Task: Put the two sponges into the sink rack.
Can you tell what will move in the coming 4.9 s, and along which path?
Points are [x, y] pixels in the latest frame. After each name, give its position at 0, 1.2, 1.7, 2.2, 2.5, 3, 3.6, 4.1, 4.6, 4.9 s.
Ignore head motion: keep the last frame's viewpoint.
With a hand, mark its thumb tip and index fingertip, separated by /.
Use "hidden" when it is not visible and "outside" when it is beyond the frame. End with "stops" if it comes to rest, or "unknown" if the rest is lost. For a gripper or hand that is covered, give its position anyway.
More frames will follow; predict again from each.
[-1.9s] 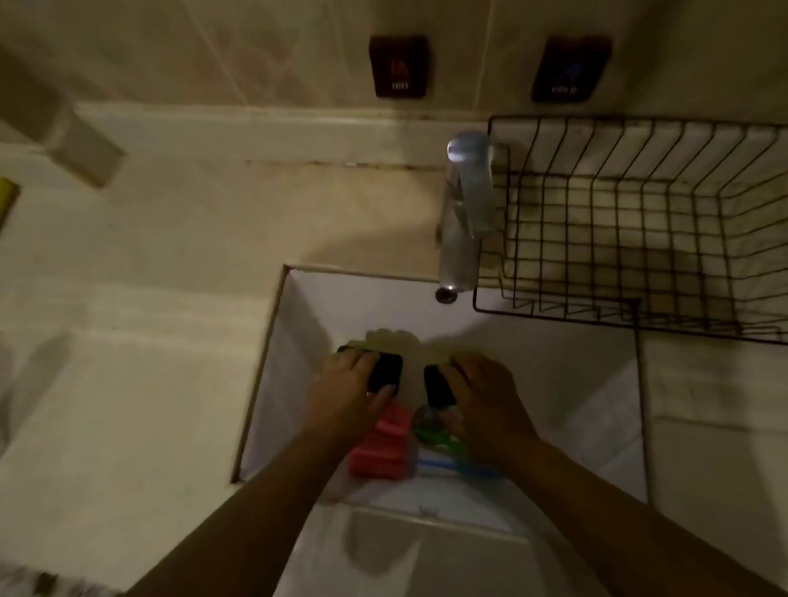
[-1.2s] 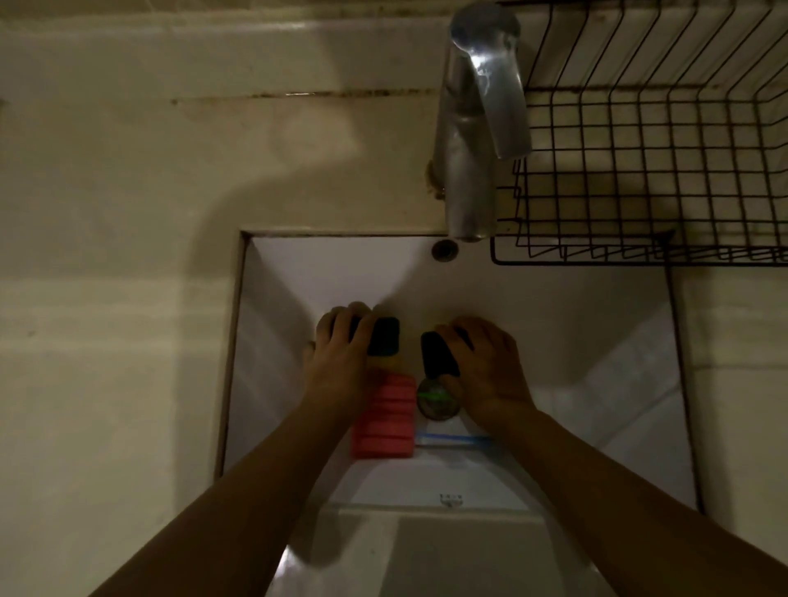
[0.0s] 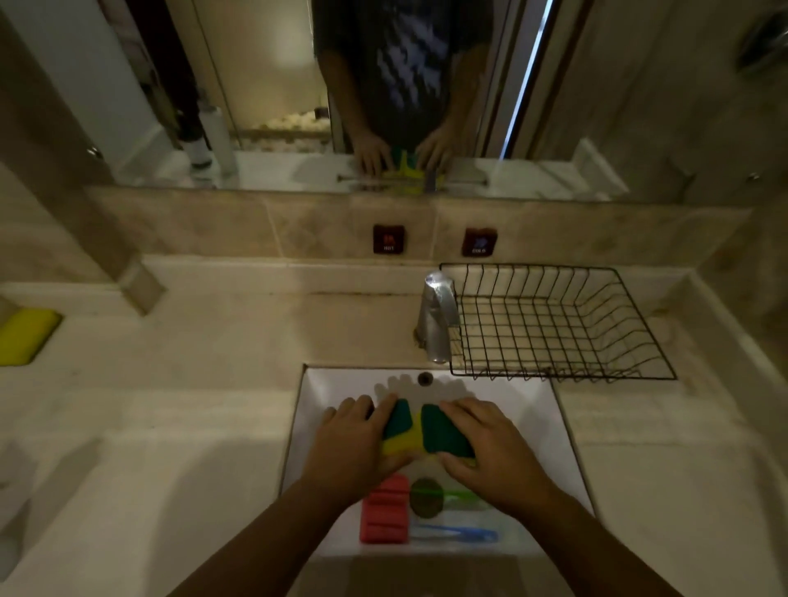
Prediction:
green and yellow sponge: [390, 427] [418, 343] [469, 338] [532, 316] [534, 312] [513, 314] [496, 305] [494, 306] stops
green and yellow sponge: [451, 432] [487, 347] [536, 344] [592, 319] [580, 315] [551, 316] [530, 305] [526, 306] stops
left hand: [417, 449]/[391, 387] [441, 369]/[427, 310] [489, 365]/[489, 302] [545, 340]/[539, 287] [543, 334]/[539, 286] [517, 326]/[514, 293] [496, 315]/[497, 288] [496, 311]/[496, 286] [491, 315]/[489, 293] [495, 316]/[487, 297]
right hand: [434, 452]/[440, 395] [468, 366]/[469, 299] [521, 364]/[521, 302] [584, 336]/[577, 285] [574, 333]/[567, 285] [546, 329]/[538, 297] [524, 317]/[525, 291] [524, 321]/[521, 295] [520, 312]/[521, 295] [524, 328]/[523, 300]

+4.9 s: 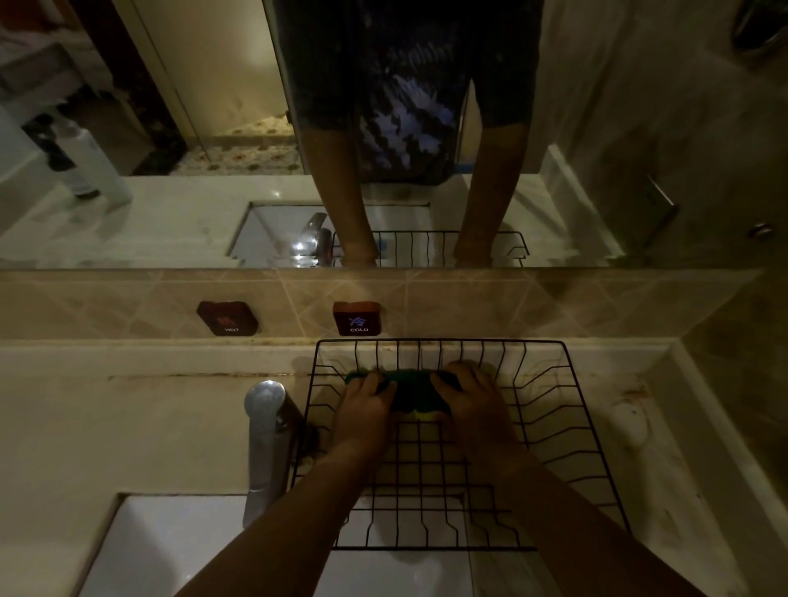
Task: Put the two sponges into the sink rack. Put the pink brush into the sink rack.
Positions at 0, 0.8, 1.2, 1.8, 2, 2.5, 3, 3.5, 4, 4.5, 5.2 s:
left hand: [399, 406]/[393, 375] [379, 433]/[389, 404] [355, 489]/[362, 447] [256, 594]/[266, 524] outside/[257, 539] outside/[242, 594] outside outside outside outside outside
right hand: [438, 424]/[440, 382] [439, 436]/[436, 406] [408, 485]/[406, 448] outside/[323, 562] outside/[328, 565] outside outside outside outside outside outside

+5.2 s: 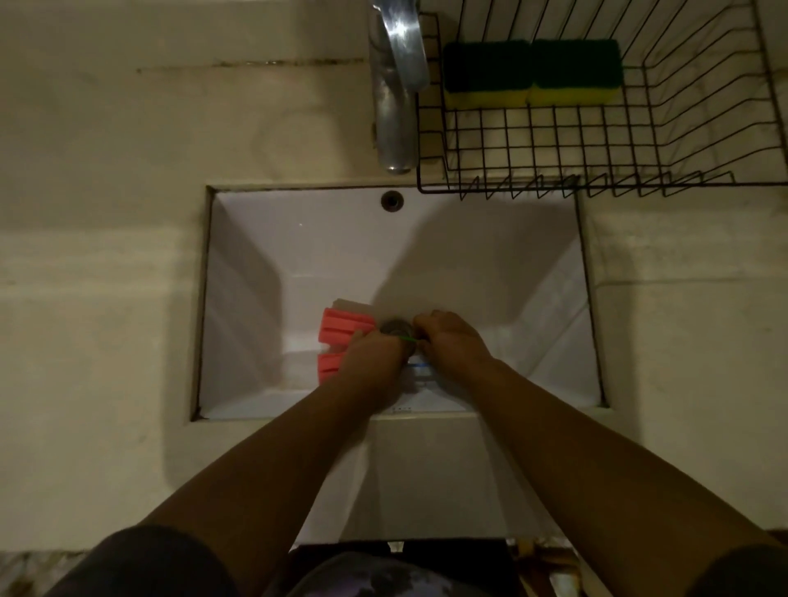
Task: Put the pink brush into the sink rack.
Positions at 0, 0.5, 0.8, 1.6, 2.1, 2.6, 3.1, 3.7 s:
pink sponge brush with green handle: [389, 334] [395, 318] [392, 308] [327, 174] outside outside outside outside
pink sponge brush with blue handle: [382, 368] [380, 355] [376, 348] [310, 265] [228, 79] outside [489, 27] [601, 82]
left hand: [416, 376]/[413, 354] [408, 353]/[411, 353] [409, 343]/[411, 342] [397, 249]/[370, 268] [409, 49]/[337, 88] outside/[391, 2] outside/[573, 19] [707, 50]/[665, 62]
right hand: [416, 340]/[418, 337] [431, 325]/[425, 324] [430, 317]/[425, 315] [397, 176]/[403, 202] outside outside outside outside/[720, 10]

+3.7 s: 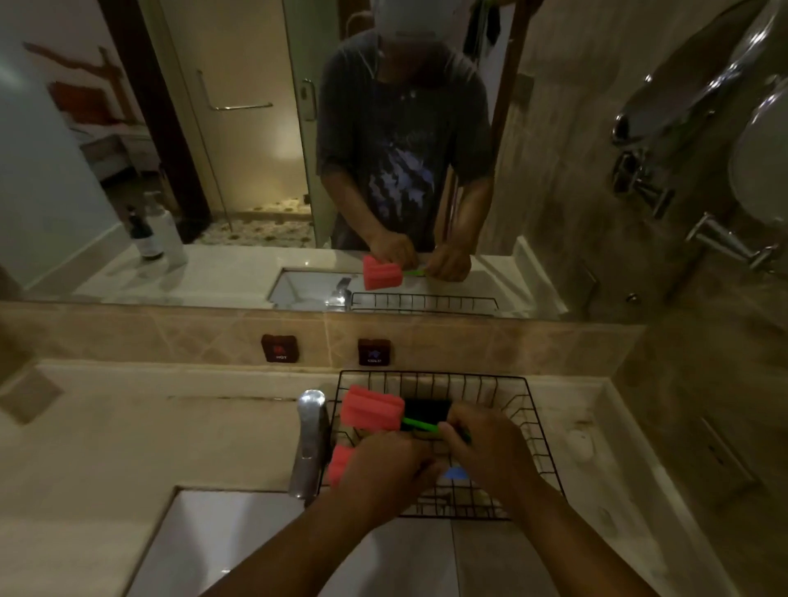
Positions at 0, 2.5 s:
pink sponge brush with green handle: [412, 422] [406, 454]
pink sponge brush with blue handle: [395, 469] [403, 496]
left hand: [444, 458]/[438, 454] [419, 481]/[416, 488]
right hand: [440, 424]/[454, 434] [431, 456]/[426, 453]

